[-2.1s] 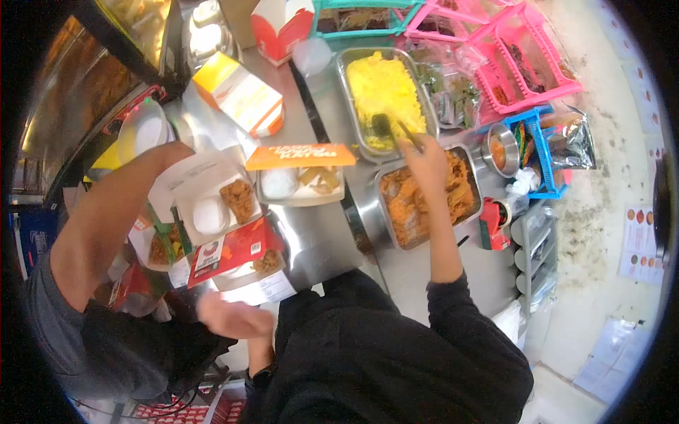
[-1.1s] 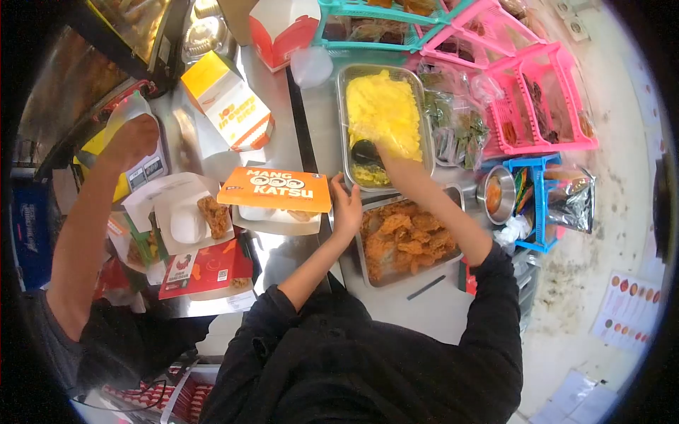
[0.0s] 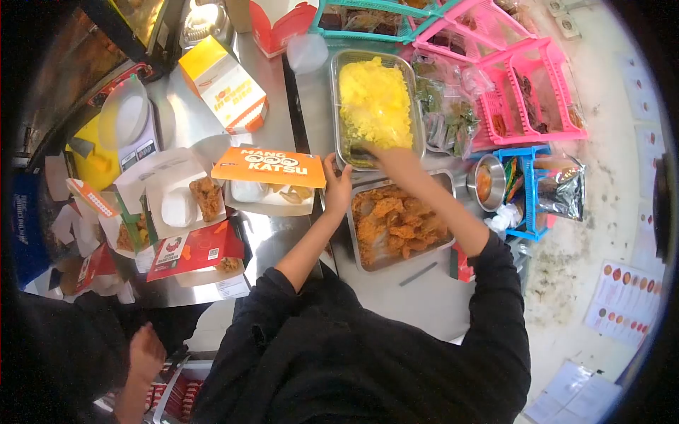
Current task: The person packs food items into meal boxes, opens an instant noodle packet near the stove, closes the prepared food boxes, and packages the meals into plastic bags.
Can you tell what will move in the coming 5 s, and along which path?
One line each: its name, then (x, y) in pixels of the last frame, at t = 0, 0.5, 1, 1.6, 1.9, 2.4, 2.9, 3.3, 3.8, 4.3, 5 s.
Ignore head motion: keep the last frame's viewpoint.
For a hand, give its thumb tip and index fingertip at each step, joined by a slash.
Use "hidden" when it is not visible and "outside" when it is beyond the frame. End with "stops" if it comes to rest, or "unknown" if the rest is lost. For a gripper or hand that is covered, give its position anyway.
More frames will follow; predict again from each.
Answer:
black portion scoop: (362, 151) (357, 150) (367, 142) (362, 155) (366, 147) (391, 131) (205, 206) (193, 183) (180, 208) (371, 137) (367, 131)
black pen: hidden hidden (378, 129) (379, 131) (379, 131) (305, 155) (192, 203) (179, 179) hidden hidden hidden
left hand: (350, 166)/(335, 154) (350, 165)/(336, 157) (348, 167)/(335, 160) (350, 165)/(339, 160) (354, 164)/(342, 160) (353, 176)/(342, 171) (159, 229)/(160, 223) (170, 240)/(176, 229) (159, 253)/(158, 234) (137, 247)/(138, 229) (409, 155)/(405, 135)
right hand: (379, 161)/(363, 141) (369, 160)/(371, 146) (380, 142)/(381, 140) (369, 167)/(370, 148) (377, 144)/(383, 154) (400, 133)/(399, 139) (189, 220)/(194, 231) (176, 197)/(182, 205) (178, 241)/(164, 224) (370, 163)/(382, 156) (434, 147)/(422, 142)

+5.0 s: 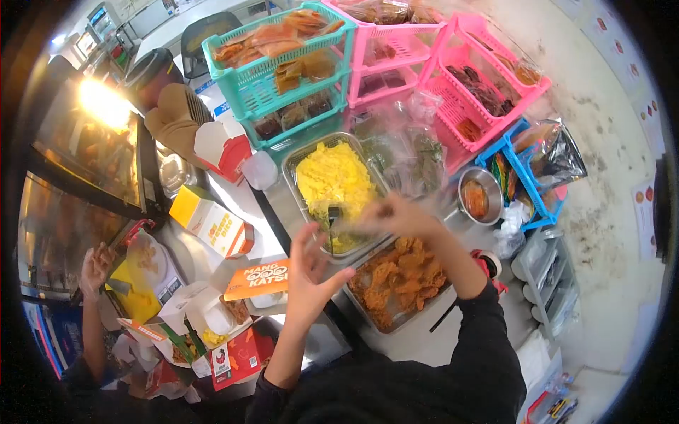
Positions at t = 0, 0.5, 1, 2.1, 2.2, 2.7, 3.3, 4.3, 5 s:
black pen: hidden hidden hidden (295, 381) (298, 380) (308, 376) (317, 371) hidden hidden
brown sauce packet: hidden (303, 114) (270, 262) hidden hidden hidden hidden (210, 294) (210, 294)
small clear packet of green garnish: (355, 225) (259, 382) (199, 308) hidden hidden hidden hidden (207, 304) (207, 304)
left hand: (329, 255)/(321, 239) (230, 376)/(232, 377) (201, 313)/(196, 304) (271, 386)/(261, 376) (271, 387)/(262, 376) (273, 386)/(266, 375) (273, 386)/(265, 375) (277, 384)/(267, 373) (347, 276)/(339, 266)
right hand: (366, 225)/(358, 223) (295, 116)/(301, 108) (229, 299)/(226, 294) (274, 372)/(280, 378) (278, 371)/(284, 376) (294, 362)/(298, 370) (300, 364)/(296, 364) (347, 361)/(353, 365) (346, 226)/(331, 213)

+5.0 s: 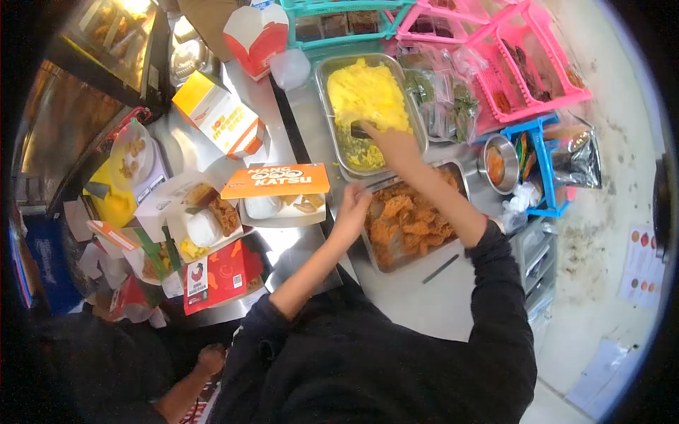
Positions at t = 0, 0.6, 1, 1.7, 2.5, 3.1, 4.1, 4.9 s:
black portion scoop: (362, 130) (370, 152) (356, 138) (358, 149) (362, 159) (383, 140) (410, 140) (415, 117)
left hand: (369, 196)/(359, 185) (361, 173)/(341, 162) (350, 169)/(339, 158) (351, 171)/(335, 161) (354, 174)/(354, 171) (307, 294)/(310, 276) (90, 277)/(90, 273) (107, 322)/(107, 309)
right hand: (375, 144)/(362, 126) (381, 171)/(384, 151) (377, 153)/(363, 131) (366, 160)/(367, 147) (375, 166)/(371, 152) (408, 141)/(412, 151) (428, 155)/(423, 166) (436, 133)/(440, 160)

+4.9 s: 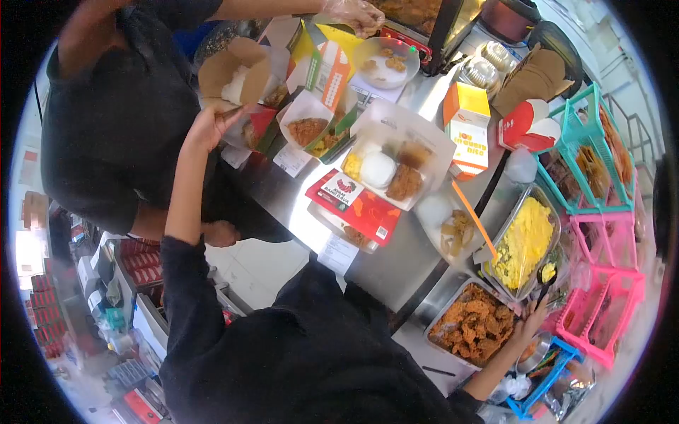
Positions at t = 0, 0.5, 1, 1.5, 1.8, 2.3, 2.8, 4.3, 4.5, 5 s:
black portion scoop: (547, 276) (308, 220) (275, 194) (505, 250) (507, 260) (512, 266) stops
black pen: hidden hidden hidden (508, 298) (546, 296) (576, 292) hidden (361, 285) (369, 311) (347, 276)
brown paper rice box: (233, 76) (279, 214) (292, 204) (279, 180) (282, 185) hidden hidden (284, 184) stops
orange curry sauce packet: hidden hidden hidden hidden hidden hidden (599, 187) (285, 184) stops
left hand: (223, 100)/(234, 95) (256, 215)/(267, 202) (274, 238)/(265, 202) (292, 209)/(279, 196) (281, 226)/(253, 199) (559, 293)/(567, 281) (539, 275)/(532, 280) (256, 214)/(251, 189) (283, 255)/(285, 238) (325, 258)/(336, 242)
right hand: (550, 295)/(536, 311) (309, 250)/(304, 234) (274, 230)/(262, 198) (490, 286)/(497, 278) (517, 278)/(528, 277) (575, 290)/(574, 290) (601, 209)/(603, 205) (358, 252)/(356, 222) (385, 304)/(367, 286) (339, 248)/(341, 255)

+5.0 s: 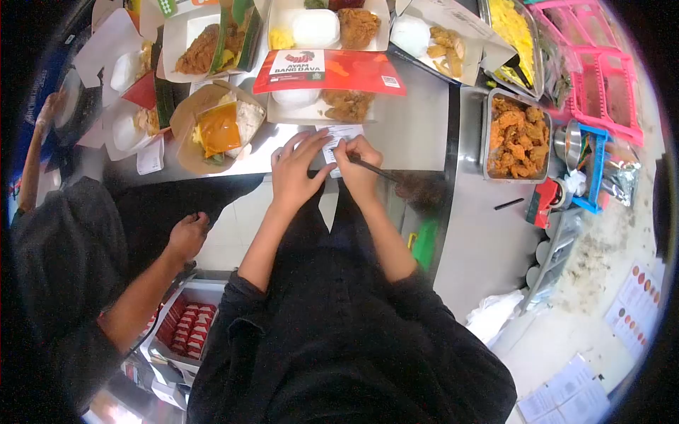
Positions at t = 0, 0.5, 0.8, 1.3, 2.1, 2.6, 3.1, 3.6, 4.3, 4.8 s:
black pen: (371, 167) (376, 168) (379, 171) (399, 173) (390, 165) (397, 167) (399, 174) (396, 169) (404, 172) (416, 26)
white order receipt: (342, 144) (342, 149) (342, 150) (357, 145) (360, 140) (361, 144) (362, 144) (363, 143) (363, 142) (355, 139)
left hand: (332, 167)/(329, 139) (331, 168)/(330, 141) (329, 168)/(329, 140) (348, 162)/(351, 135) (350, 161)/(351, 129) stops
right hand: (337, 144)/(346, 150) (341, 148)/(349, 157) (344, 148)/(351, 156) (377, 142)/(377, 155) (356, 142)/(362, 150) (377, 144)/(381, 153) (373, 146)/(379, 155) (367, 143)/(373, 152) (374, 146)/(377, 153) (421, 42)/(422, 21)

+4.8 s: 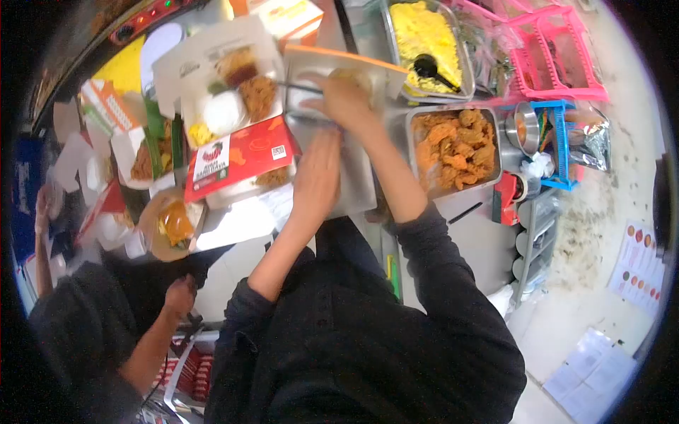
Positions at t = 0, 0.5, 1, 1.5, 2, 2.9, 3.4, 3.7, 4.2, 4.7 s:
black portion scoop: (429, 68) (433, 66) (427, 67) (416, 54) (434, 85) (417, 73) (425, 76) (447, 81) (334, 97) (416, 87)
black pen: (301, 88) hidden hidden hidden hidden hidden (451, 67) (477, 92) hidden hidden
orange-lidded Mang Katsu meal box: (334, 90) (354, 87) (340, 88) (340, 88) (340, 88) (340, 88) (340, 88) (339, 85) (353, 85) (345, 94)
left hand: (332, 165)/(337, 137) (338, 122)/(335, 115) (427, 108)/(418, 100) (413, 86)/(393, 87) (410, 88)/(396, 86) (414, 81)/(401, 87) (420, 93)/(406, 91) (360, 108)/(334, 87) (334, 142)/(323, 120) (319, 118)/(314, 122)
right hand: (309, 103)/(307, 79) (461, 83)/(460, 71) (456, 78)/(438, 58) (449, 59)/(417, 48) (445, 92)/(442, 80) (441, 89)/(434, 65) (448, 78)/(441, 79) (468, 92)/(458, 89) (359, 122)/(361, 88) (432, 123)/(437, 87)

